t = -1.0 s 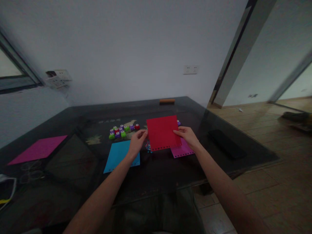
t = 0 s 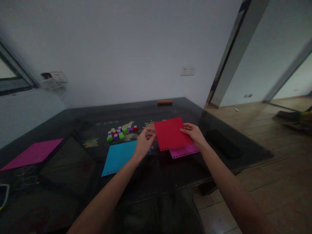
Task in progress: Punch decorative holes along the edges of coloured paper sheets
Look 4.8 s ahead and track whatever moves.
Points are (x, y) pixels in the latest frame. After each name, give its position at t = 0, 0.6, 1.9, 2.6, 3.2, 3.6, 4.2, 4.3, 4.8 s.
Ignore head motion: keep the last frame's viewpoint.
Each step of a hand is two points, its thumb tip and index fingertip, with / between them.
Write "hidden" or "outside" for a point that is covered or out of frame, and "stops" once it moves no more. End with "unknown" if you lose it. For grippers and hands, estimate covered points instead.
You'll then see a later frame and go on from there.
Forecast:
red paper sheet: (172, 134) (183, 142) (181, 144) stops
left hand: (156, 134)/(154, 131) (168, 149)/(172, 144) (170, 153)/(174, 147) (178, 159)/(180, 152) (176, 158)/(180, 152) (177, 158)/(179, 152) (177, 159)/(180, 151) (178, 160)/(180, 151) (177, 158)/(179, 152)
right hand: (180, 129)/(181, 125) (189, 137)/(190, 131) (190, 134)/(190, 132) (179, 132)/(179, 132) (179, 132)/(180, 132) (179, 133)/(180, 132) (183, 127)/(183, 129) (185, 127)/(185, 129) (187, 126)/(187, 130)

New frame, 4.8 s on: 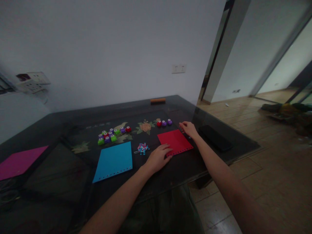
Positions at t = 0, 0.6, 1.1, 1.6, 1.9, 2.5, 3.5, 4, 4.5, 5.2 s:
bright blue paper sheet: (114, 161) (114, 161) (114, 161) (114, 161) (114, 160) (114, 160) (112, 155) (111, 145) (117, 136) (117, 129)
left hand: (171, 156)/(173, 150) (171, 156)/(173, 149) (137, 138)/(140, 135) (102, 146)/(106, 144) (109, 151)/(111, 145) (112, 154)/(112, 146) (104, 143)/(103, 143) (98, 138)/(100, 140) (109, 140)/(111, 146) (110, 138)/(112, 145)
right hand: (180, 124)/(180, 127) (179, 125)/(180, 128) (177, 124)/(177, 126) (134, 140)/(133, 140) (124, 150)/(127, 141) (125, 152)/(126, 142) (123, 144)/(123, 140) (123, 145)/(126, 147) (128, 137)/(129, 137) (127, 135)/(128, 133)

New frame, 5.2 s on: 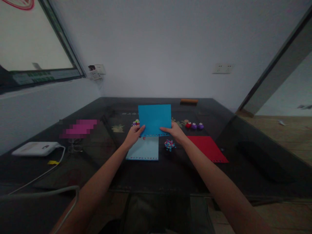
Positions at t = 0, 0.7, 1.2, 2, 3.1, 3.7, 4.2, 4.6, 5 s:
bright blue paper sheet: (155, 120) (178, 123) (177, 125) (178, 125) (179, 125) (178, 126) (180, 124) (184, 121) (187, 118)
purple craft hole punch: (135, 124) (135, 124) (135, 124) (135, 124) (133, 123) (133, 123) (127, 120) (154, 120) (169, 134)
left hand: (145, 126)/(144, 133) (167, 131)/(165, 136) (167, 132)/(164, 136) (168, 132)/(165, 137) (133, 124)/(133, 123) (134, 124)/(133, 124) (130, 121)/(128, 120) (154, 120)/(153, 117) (168, 133)/(168, 130)
right hand: (160, 128)/(160, 126) (182, 133)/(181, 129) (182, 133)/(181, 129) (182, 134)/(181, 129) (183, 133)/(182, 127) (183, 133)/(182, 127) (183, 132)/(183, 125) (187, 129)/(186, 124) (189, 127)/(189, 124)

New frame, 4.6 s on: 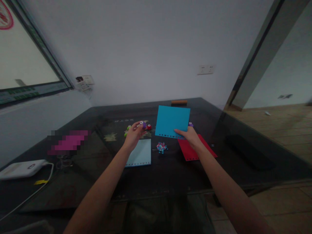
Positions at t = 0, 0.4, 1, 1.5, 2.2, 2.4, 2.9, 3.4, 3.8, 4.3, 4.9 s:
purple craft hole punch: (143, 125) (159, 137) stops
left hand: (143, 125)/(142, 122) (157, 136)/(157, 133) stops

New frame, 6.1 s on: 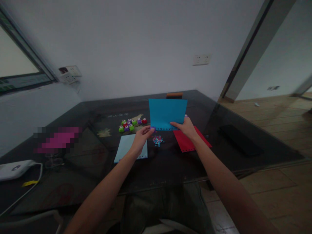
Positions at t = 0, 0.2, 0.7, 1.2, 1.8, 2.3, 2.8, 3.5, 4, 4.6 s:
purple craft hole punch: (153, 129) (153, 130) (153, 130) (153, 130) (153, 129) (153, 129) (154, 130) (156, 133) (156, 135) (154, 137)
left hand: (154, 130)/(155, 127) (154, 129)/(155, 127) (154, 129)/(154, 127) (154, 130)/(154, 127) (154, 130)/(154, 127) (154, 130)/(155, 127) (155, 131)/(156, 127) (158, 133)/(157, 130) (159, 139)/(157, 131) (151, 141)/(160, 133)

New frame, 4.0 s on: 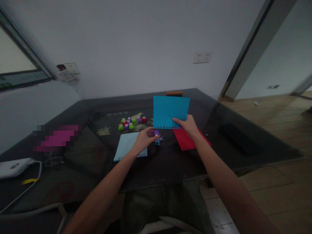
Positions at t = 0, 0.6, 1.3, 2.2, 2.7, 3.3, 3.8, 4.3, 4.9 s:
bright blue paper sheet: (171, 112) (171, 112) (175, 109) (203, 105) (211, 111) (214, 111) (211, 110) (205, 114) (186, 124)
purple craft hole punch: (156, 133) (154, 135) (149, 132) (154, 126) (171, 116) (172, 117) (173, 118) (173, 117) hidden
left hand: (159, 137)/(157, 129) (151, 139)/(160, 131) (147, 138)/(153, 128) (155, 125)/(156, 122) (175, 119)/(174, 116) (178, 121)/(180, 119) (173, 121)/(173, 118) (172, 118)/(171, 114) (174, 131)/(173, 131)
right hand: (174, 119)/(173, 115) (174, 118)/(174, 114) (177, 115)/(178, 112) (205, 113)/(207, 107) (212, 118)/(215, 115) (215, 118)/(218, 115) (214, 118)/(216, 115) (210, 119)/(211, 116) (195, 127)/(193, 123)

